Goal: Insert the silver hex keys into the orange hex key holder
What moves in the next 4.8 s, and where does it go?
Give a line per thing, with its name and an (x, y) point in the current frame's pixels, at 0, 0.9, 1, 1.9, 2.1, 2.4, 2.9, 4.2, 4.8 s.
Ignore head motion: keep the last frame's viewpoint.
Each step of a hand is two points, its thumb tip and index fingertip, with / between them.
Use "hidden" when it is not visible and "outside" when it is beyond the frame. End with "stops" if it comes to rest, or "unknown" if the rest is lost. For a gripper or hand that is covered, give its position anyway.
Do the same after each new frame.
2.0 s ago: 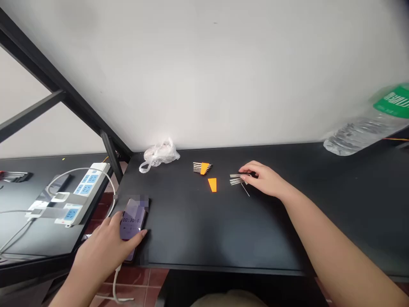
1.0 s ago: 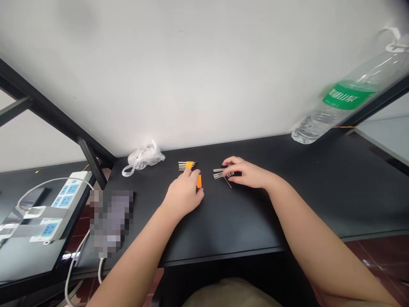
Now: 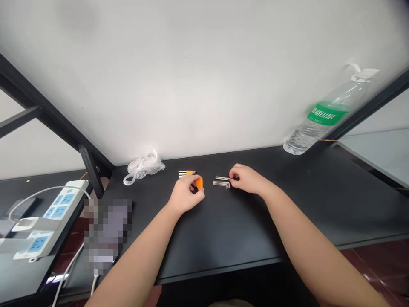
orange hex key holder: (199, 182) (202, 182) (202, 183) (212, 188) (213, 187) (206, 184) (203, 182) (210, 191) (212, 187)
silver hex key: (223, 177) (213, 176) (213, 177) (214, 183) (213, 181) (210, 178) (206, 173) hidden hidden
silver hex key: hidden hidden hidden hidden hidden (219, 183) (228, 176) (216, 186) (214, 184)
left hand: (201, 190)/(203, 180) (204, 191)/(206, 180) (205, 192)/(207, 181) (216, 197)/(213, 182) (217, 200)/(218, 187) (211, 193)/(212, 188) (207, 191)/(207, 182) (215, 200)/(217, 191) (219, 198)/(217, 184)
right hand: (233, 181)/(233, 181) (222, 177)/(224, 178) (222, 177)/(223, 180) (219, 185)/(213, 189) (219, 183)/(211, 185) (223, 179)/(222, 179) (236, 183)/(236, 182) (224, 186)/(217, 191) (216, 185)/(214, 183)

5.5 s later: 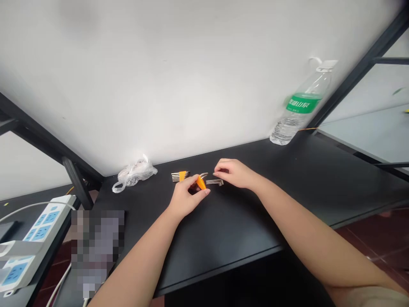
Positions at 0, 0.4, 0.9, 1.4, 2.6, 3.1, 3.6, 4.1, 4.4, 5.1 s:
silver hex key: hidden (218, 178) (207, 175) (208, 176) (203, 178) hidden hidden hidden hidden hidden
silver hex key: hidden hidden hidden hidden (216, 180) (208, 179) (210, 182) (205, 182) hidden hidden
left hand: (209, 190)/(206, 183) (204, 187)/(201, 174) (204, 187)/(200, 178) (205, 189)/(200, 184) (206, 190)/(202, 181) (206, 189)/(201, 185) (209, 192)/(204, 188) (206, 191)/(203, 180) stops
right hand: (216, 174)/(218, 177) (228, 182)/(227, 181) (218, 174)/(214, 177) (218, 174)/(212, 178) (227, 182)/(226, 182) (218, 178)/(214, 182) (216, 181)/(210, 186) (225, 181)/(223, 183) stops

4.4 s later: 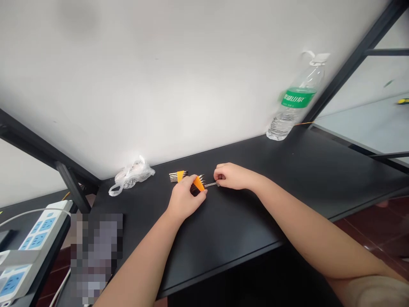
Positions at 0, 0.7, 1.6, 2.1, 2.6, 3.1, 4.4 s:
silver hex key: hidden hidden hidden hidden (211, 182) (206, 183) (203, 185)
left hand: (204, 191)/(201, 182) (204, 190)/(201, 180) (203, 188)/(199, 181) (205, 190)/(200, 188) (200, 186)/(195, 175) (201, 187)/(197, 177) (203, 189)/(199, 181)
right hand: (221, 182)/(220, 184) (222, 182)/(220, 183) (216, 179)/(216, 183) (212, 183)/(211, 184) (221, 184)/(220, 185) (215, 182)/(217, 186) (214, 188)/(205, 193)

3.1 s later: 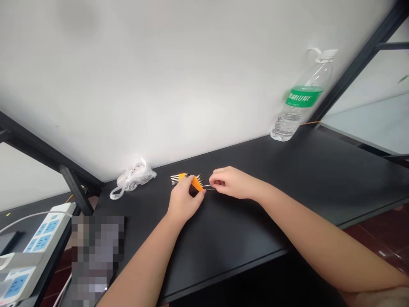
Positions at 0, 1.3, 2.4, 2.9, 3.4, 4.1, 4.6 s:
left hand: (203, 191)/(199, 180) (204, 192)/(200, 184) (206, 194)/(202, 191) (203, 191)/(200, 188) (207, 192)/(202, 186) (202, 190)/(198, 181) (204, 191)/(199, 182)
right hand: (217, 185)/(218, 190) (215, 191)/(206, 197) (214, 190)/(215, 197) (209, 188)/(204, 183) (211, 189)/(211, 194) (217, 193)/(217, 194) (216, 189)/(219, 194)

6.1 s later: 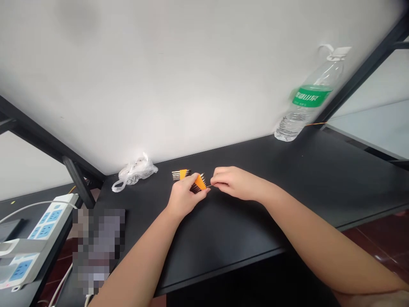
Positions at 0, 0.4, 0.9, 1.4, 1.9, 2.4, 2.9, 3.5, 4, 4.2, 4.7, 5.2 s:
orange hex key holder: (200, 183) (202, 185) (195, 178) (201, 183) (224, 161) stops
orange hex key holder: (183, 174) (183, 174) (183, 174) (183, 174) (185, 178) (198, 186) (196, 184) (196, 185) (193, 182) (193, 180) (198, 184) (191, 180)
left hand: (208, 190)/(202, 184) (209, 192)/(202, 189) (203, 184)/(197, 178) (207, 186)/(204, 183) (186, 184)/(188, 173) (204, 196)/(203, 181) (203, 192)/(201, 178) (202, 194)/(201, 183) (198, 190)/(198, 177) (199, 188)/(198, 174) (204, 192)/(205, 176) (195, 186)/(194, 172)
right hand: (218, 186)/(215, 192) (217, 186)/(213, 192) (207, 181)/(203, 184) (205, 185)/(191, 177) (226, 157)/(227, 153) (204, 184)/(204, 182) (215, 170)/(214, 168) (212, 178)/(212, 180) (215, 176)/(216, 174) (218, 178)/(215, 177) (205, 185)/(208, 190) (217, 175)/(225, 179)

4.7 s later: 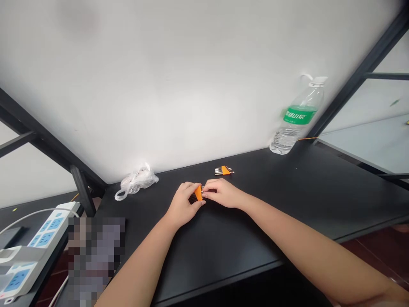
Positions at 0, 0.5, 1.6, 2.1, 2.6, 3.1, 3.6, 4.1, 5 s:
orange hex key holder: (198, 194) (191, 189) (190, 190) (195, 189) (199, 195) (194, 191) (195, 191) (199, 195) (190, 191)
left hand: (203, 201)/(204, 186) (195, 195)/(194, 183) (193, 196)/(193, 183) (199, 197)/(197, 184) (204, 203)/(205, 189) (197, 199)/(198, 186) (198, 198)/(199, 186) (204, 201)/(204, 190) (192, 196)/(195, 184)
right hand: (204, 194)/(207, 200) (216, 186)/(224, 189) (214, 192)/(217, 195) (219, 191)/(214, 189) (205, 199)/(206, 202) (219, 196)/(220, 197) (219, 193)/(214, 190) (208, 199)/(207, 204) (213, 196)/(221, 200)

